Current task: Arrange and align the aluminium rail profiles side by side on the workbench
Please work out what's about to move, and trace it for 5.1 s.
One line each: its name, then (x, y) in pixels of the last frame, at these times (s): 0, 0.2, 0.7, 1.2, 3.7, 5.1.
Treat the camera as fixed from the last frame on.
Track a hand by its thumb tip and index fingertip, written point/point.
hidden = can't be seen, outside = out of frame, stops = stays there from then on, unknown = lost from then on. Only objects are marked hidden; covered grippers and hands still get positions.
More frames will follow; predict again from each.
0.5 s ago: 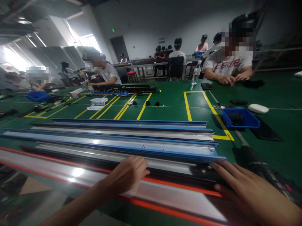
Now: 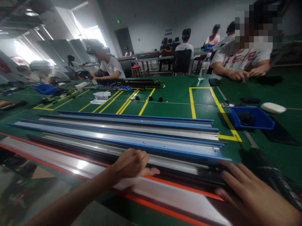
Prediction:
black aluminium rail: (109, 153) (109, 151) (98, 146) (98, 138) (131, 110) (130, 105)
left hand: (158, 171)/(143, 165) (158, 170)/(143, 165) (154, 165)/(136, 164) (153, 155)/(135, 151) (162, 112)/(154, 113) (163, 110)/(155, 109)

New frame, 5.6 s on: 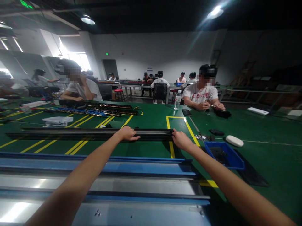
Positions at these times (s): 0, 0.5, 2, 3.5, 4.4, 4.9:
black aluminium rail: (94, 134) (101, 131) (95, 133) stops
blue aluminium rail: (75, 166) (75, 166) (54, 163) (65, 153) (70, 147) (70, 148)
left hand: (138, 137)/(132, 136) (139, 135)/(133, 134) (103, 156)/(101, 156) (108, 146)/(107, 147) (111, 143)/(110, 143) (111, 142)/(110, 144)
right hand: (173, 136)/(172, 138) (173, 135)/(172, 137) (168, 162)/(168, 152) (165, 152)/(166, 140) unknown

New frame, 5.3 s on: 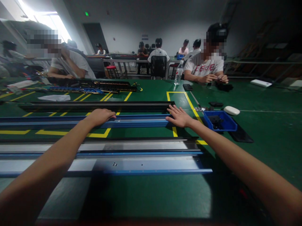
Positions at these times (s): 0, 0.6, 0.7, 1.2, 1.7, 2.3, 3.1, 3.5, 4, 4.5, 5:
left hand: (114, 116)/(114, 119) (114, 116)/(114, 118) (114, 116)/(114, 118) (115, 117)/(113, 119) (115, 116)/(114, 118) (115, 116)/(112, 117) (116, 116)/(112, 118) (117, 116)/(111, 119) (111, 115)/(109, 120) (113, 115)/(109, 120) (113, 111)/(112, 104)

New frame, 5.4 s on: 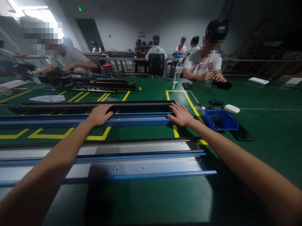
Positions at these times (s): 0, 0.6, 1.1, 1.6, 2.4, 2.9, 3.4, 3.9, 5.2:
blue aluminium rail: (75, 121) (78, 119) (82, 117) (82, 116) (83, 115) (80, 116) (82, 117) stops
black-edged silver aluminium rail: (89, 150) (89, 150) (89, 150) (89, 150) (89, 150) (89, 150) (89, 150) (80, 156) (82, 150)
left hand: (113, 112)/(113, 105) (112, 110)/(113, 105) (112, 108)/(113, 106) (112, 107)/(112, 106) (110, 107)/(113, 106) (111, 107)/(111, 106) (116, 138)/(115, 136) (112, 142)/(112, 139) (115, 139)/(118, 123)
right hand: (168, 115)/(169, 106) (167, 112)/(168, 104) (166, 111)/(168, 104) (166, 110)/(168, 105) (166, 109)/(168, 105) (167, 109)/(168, 106) (173, 137)/(171, 129) (174, 143)/(173, 132) (171, 139)/(170, 125)

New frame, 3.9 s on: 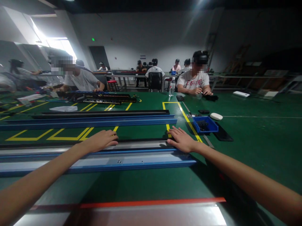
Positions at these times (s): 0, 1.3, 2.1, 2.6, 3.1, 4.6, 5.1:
black-edged silver aluminium rail: (94, 148) (95, 145) (95, 142) (96, 141) (96, 141) (96, 139) (96, 138)
left hand: (117, 141)/(117, 140) (119, 139)/(121, 127) (120, 137)/(121, 126) (120, 137)/(121, 128) (120, 137)/(120, 129) (122, 133)/(123, 123) (122, 133)/(122, 123)
right hand: (167, 140)/(167, 134) (165, 138)/(165, 128) (164, 135)/(165, 126) (164, 134)/(165, 127) (165, 134)/(166, 128) (164, 132)/(165, 125) (165, 132)/(165, 125)

